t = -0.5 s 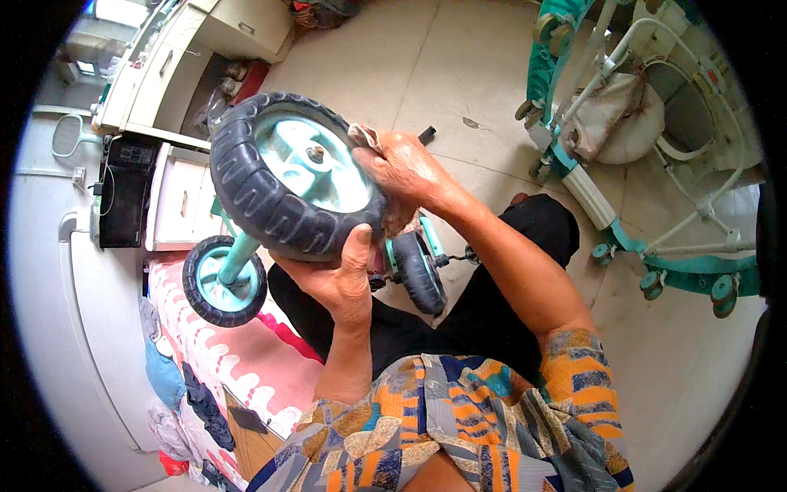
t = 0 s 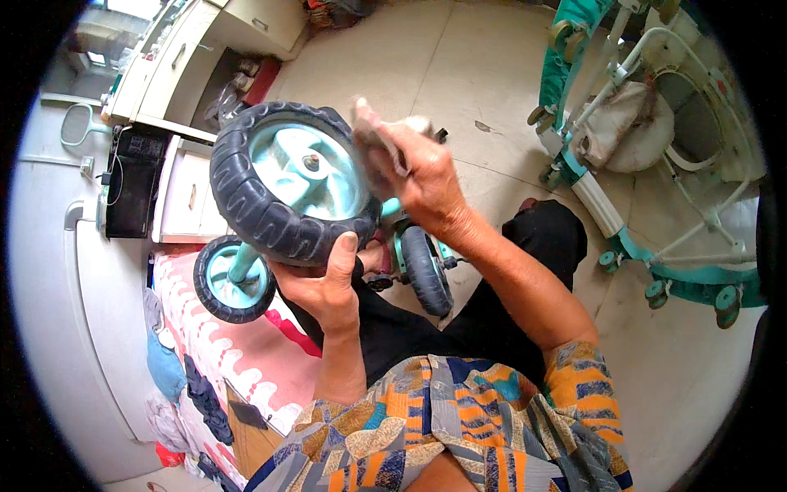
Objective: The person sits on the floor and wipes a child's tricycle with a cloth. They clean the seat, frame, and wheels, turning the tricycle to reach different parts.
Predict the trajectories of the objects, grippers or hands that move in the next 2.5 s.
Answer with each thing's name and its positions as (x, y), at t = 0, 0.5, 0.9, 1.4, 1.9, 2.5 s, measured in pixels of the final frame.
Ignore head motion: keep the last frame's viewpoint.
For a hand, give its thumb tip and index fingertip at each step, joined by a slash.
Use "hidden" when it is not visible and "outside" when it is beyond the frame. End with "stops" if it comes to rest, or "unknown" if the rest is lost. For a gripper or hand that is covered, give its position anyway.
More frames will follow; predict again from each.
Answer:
teal child's tricycle with black tires: (326, 214) (328, 205) (348, 194) (335, 194) (316, 210) (301, 217)
pink and white patterned cloth: (384, 150) (367, 130) (402, 147) (377, 161) (353, 187) (350, 146)
left hand: (348, 238)/(279, 215) (393, 232)/(317, 201) (389, 240)/(318, 201) (345, 234)/(264, 212) (251, 228)/(232, 195) (249, 244)/(228, 208)
right hand: (379, 156)/(369, 128) (378, 157)/(363, 132) (398, 162)/(392, 151) (367, 163)/(377, 154) (363, 193)/(347, 179) (359, 146)/(357, 123)

